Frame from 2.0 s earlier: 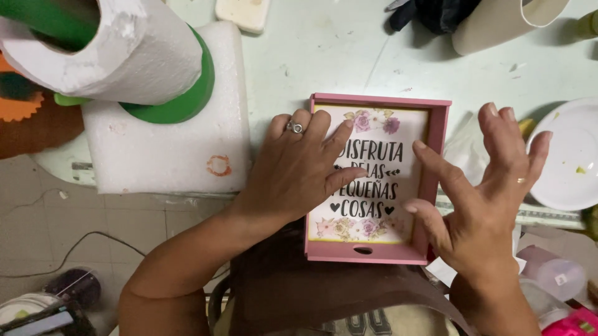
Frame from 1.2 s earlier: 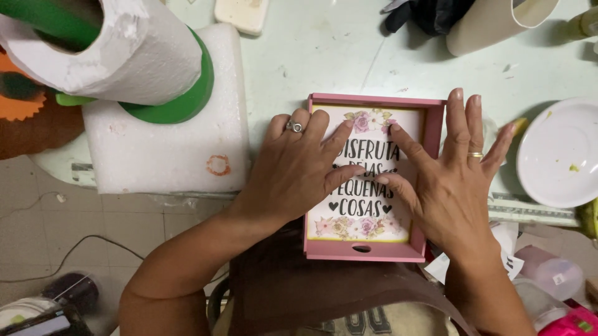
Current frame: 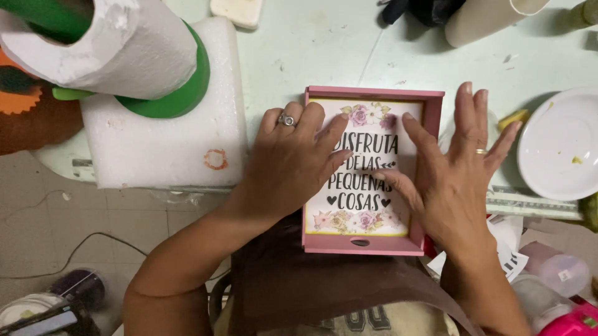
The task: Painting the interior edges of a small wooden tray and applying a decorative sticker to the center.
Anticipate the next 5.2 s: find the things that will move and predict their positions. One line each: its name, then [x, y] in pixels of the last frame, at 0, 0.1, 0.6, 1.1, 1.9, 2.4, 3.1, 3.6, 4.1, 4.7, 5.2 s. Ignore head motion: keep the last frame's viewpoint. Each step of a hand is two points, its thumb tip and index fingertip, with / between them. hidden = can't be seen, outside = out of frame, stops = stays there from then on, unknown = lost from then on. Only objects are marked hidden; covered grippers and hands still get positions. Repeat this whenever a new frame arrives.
white sticker with black Spanish lettering: [363, 172] [363, 172] [363, 172] [363, 172] [363, 172] [357, 172] [365, 171] [542, 276] [559, 329] [461, 236] [366, 174]
left hand: [348, 151]/[341, 115] [339, 151]/[338, 116] [340, 203]/[341, 175] [339, 196]/[336, 171] [340, 169]/[336, 134] [334, 167]/[337, 129] [343, 141]/[328, 148] [542, 246]/[523, 254] [560, 306]/[554, 321] [458, 232]/[434, 229] [325, 140]/[315, 155]
right hand: [378, 173]/[401, 121] [393, 180]/[416, 134] [383, 204]/[394, 159] [358, 205]/[376, 160] [437, 165]/[452, 173] unknown

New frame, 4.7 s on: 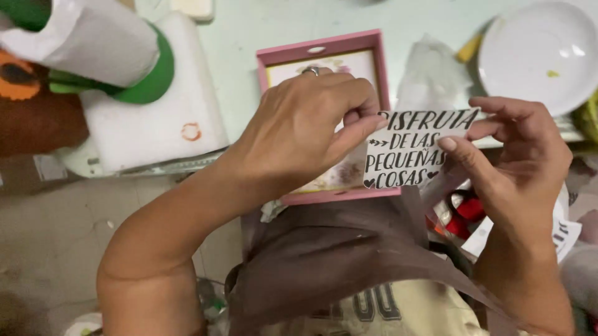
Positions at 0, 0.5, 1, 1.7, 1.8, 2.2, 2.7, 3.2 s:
white sticker with black Spanish lettering: [412, 148] [313, 111] [310, 107] [313, 106] [312, 106] [314, 107] stops
left hand: [380, 123]/[358, 126] [272, 86]/[264, 100] [266, 79]/[262, 97] [299, 110]/[276, 81] [302, 115]/[279, 86] [308, 143]/[296, 94] [307, 146]/[292, 88] [310, 150]/[293, 88]
right hand: [443, 140]/[477, 106] [340, 105]/[362, 73] [342, 97]/[351, 65] [339, 96]/[350, 66] [339, 97]/[349, 68] [337, 98]/[345, 73] [342, 104]/[330, 82] [415, 226]/[398, 230]

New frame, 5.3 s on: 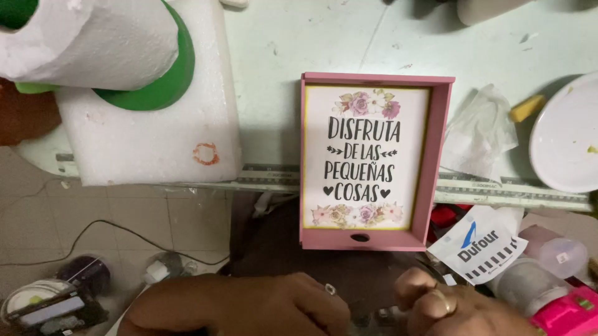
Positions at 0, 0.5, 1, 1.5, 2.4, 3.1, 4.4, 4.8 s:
left hand: outside [364, 235]/[345, 160] [365, 213]/[337, 152] [361, 211]/[342, 147] [356, 209]/[341, 156] stops
right hand: outside [382, 242]/[401, 165] [378, 227]/[391, 156] [381, 220]/[395, 152] [350, 178]/[359, 107] [368, 187]/[382, 117] [360, 171]/[370, 112] [358, 172]/[368, 110]

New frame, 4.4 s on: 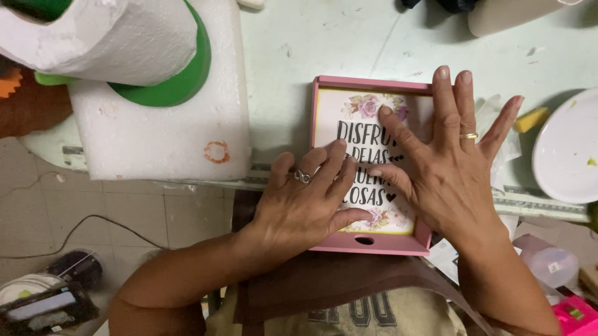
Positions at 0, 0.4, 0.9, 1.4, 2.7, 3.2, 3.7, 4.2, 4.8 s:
left hand: [362, 213]/[349, 160] [362, 213]/[349, 160] [364, 212]/[349, 160] [368, 211]/[351, 158] [345, 334]/[350, 334] [370, 213]/[355, 150] [367, 208]/[347, 153] [365, 203]/[348, 154] [331, 172]/[347, 160]
right hand: [369, 170]/[380, 113] [367, 171]/[378, 110] [385, 180]/[402, 110] [384, 213]/[396, 155] outside/[431, 332] [391, 231]/[397, 164] [391, 229]/[398, 164] [392, 228]/[401, 163] [427, 279]/[411, 205]

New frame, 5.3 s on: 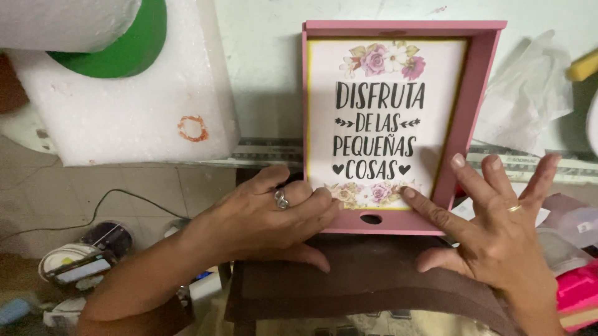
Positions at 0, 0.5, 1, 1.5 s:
left hand: [336, 274]/[333, 203] [337, 270]/[316, 199] outside/[342, 303] outside
right hand: [412, 262]/[409, 195] [404, 259]/[407, 196] [405, 263]/[408, 196] outside/[453, 291]

